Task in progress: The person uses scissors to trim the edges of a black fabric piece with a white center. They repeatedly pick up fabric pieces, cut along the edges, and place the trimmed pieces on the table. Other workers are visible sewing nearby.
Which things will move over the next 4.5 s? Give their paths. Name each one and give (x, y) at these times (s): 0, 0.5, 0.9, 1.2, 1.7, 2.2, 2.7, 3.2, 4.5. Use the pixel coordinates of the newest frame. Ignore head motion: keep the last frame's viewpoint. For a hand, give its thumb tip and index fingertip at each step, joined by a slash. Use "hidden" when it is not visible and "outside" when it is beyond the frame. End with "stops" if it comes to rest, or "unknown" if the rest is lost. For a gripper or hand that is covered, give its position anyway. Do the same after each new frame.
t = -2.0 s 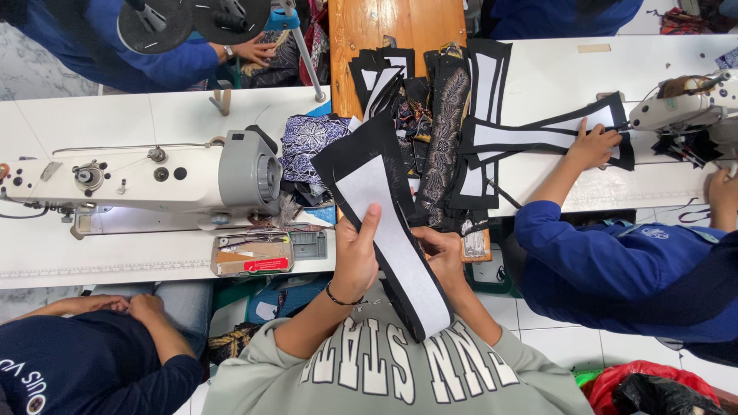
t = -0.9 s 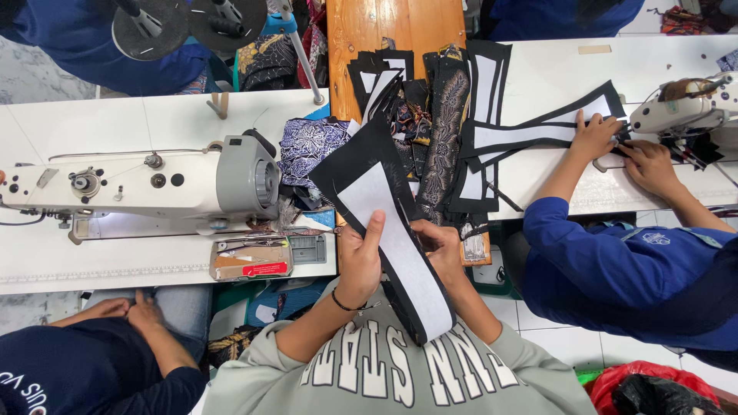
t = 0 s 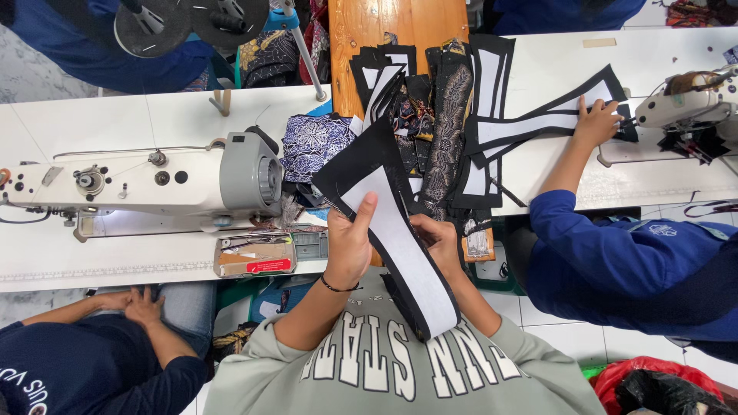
black fabric piece with white center: (392, 231) (393, 232) (392, 231) (394, 234) (395, 234) (394, 233) (398, 236) (399, 237) (403, 242)
left hand: (370, 199)/(368, 180) (367, 199)/(367, 183) (369, 200)/(368, 183) (373, 202)/(373, 187) (374, 201)/(371, 184) (373, 201)/(374, 186) (377, 203)/(375, 184) (375, 199)/(374, 180) (381, 206)/(384, 197)
right hand: (393, 246)/(397, 228) (392, 245)/(396, 226) (391, 243)/(395, 227) (393, 240)/(396, 225) (394, 238)/(398, 223) (394, 238)/(397, 223) (394, 240)/(402, 225) (392, 238)/(397, 227) (398, 231)/(403, 221)

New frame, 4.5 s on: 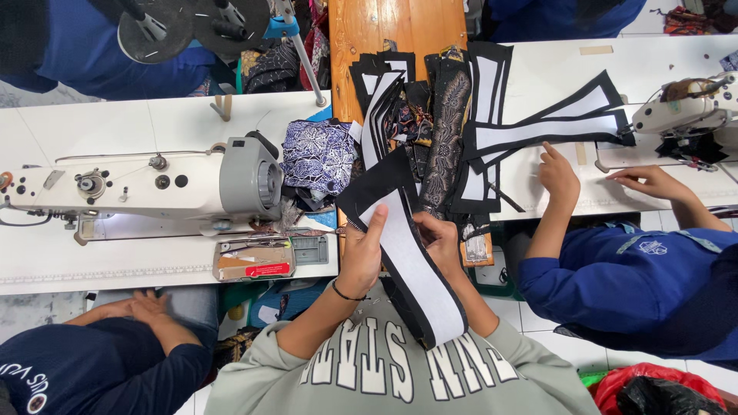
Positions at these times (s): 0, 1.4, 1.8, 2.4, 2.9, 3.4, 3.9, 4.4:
left hand: (381, 210)/(384, 201) (382, 211)/(390, 210) (389, 211)/(398, 216) (390, 214)/(396, 211) stops
right hand: (398, 236)/(403, 225) (398, 225)/(403, 216) (400, 228)/(404, 214) (402, 224)/(407, 215) (405, 222)/(409, 213) stops

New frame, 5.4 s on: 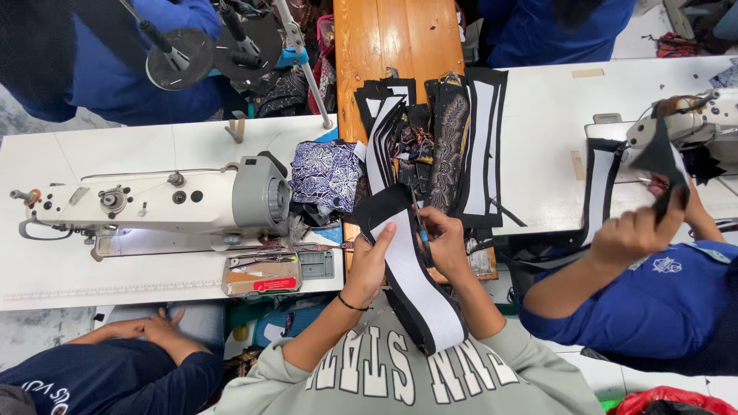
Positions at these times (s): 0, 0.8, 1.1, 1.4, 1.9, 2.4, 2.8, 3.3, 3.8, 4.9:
black fabric piece with white center: (407, 265) (379, 235) (396, 215) (377, 202) (368, 136) (376, 195) (374, 208) (371, 218) (369, 220) (371, 225)
scissors with black and blue handles: (421, 227) (434, 229) (425, 188) (426, 204) (422, 215) (432, 214) (427, 231) (423, 239) (423, 243) (422, 244)
left hand: (389, 227)/(396, 225) (362, 172)/(364, 166) (396, 145)/(398, 145) (380, 140)/(384, 144) (374, 116)/(374, 116) (383, 182)/(383, 181) (377, 204)/(376, 203) (376, 215)/(376, 212) (374, 218)/(374, 212) (375, 222)/(376, 216)
right hand: (412, 233)/(412, 220) (420, 248)/(413, 230) (399, 181)/(412, 164) (399, 201)/(411, 180) (397, 227)/(401, 202) (414, 228)/(402, 211) (406, 247)/(405, 227) (401, 254)/(403, 234) (404, 260)/(404, 242) (402, 259)/(405, 245)

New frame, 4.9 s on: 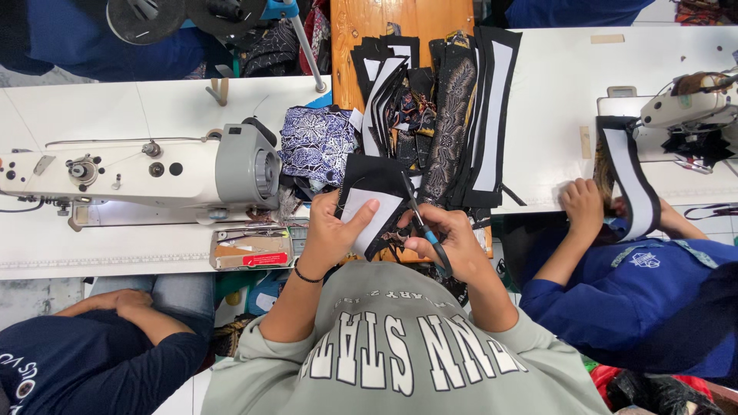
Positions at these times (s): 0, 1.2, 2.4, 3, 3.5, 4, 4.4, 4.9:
scissors with black and blue handles: (424, 228) (424, 229) (419, 229) (455, 201) (418, 227) stops
left hand: (375, 204)/(376, 197) (377, 207)/(375, 206) (377, 216)/(376, 212) (372, 217)/(369, 209) (367, 203)/(365, 193) stops
right hand: (403, 244)/(406, 228) (402, 245)/(405, 229) (399, 245)/(405, 233) (416, 224)/(422, 194) (396, 253)/(401, 225) (394, 252)/(402, 225) (393, 248)/(403, 225) (390, 245)/(401, 225)

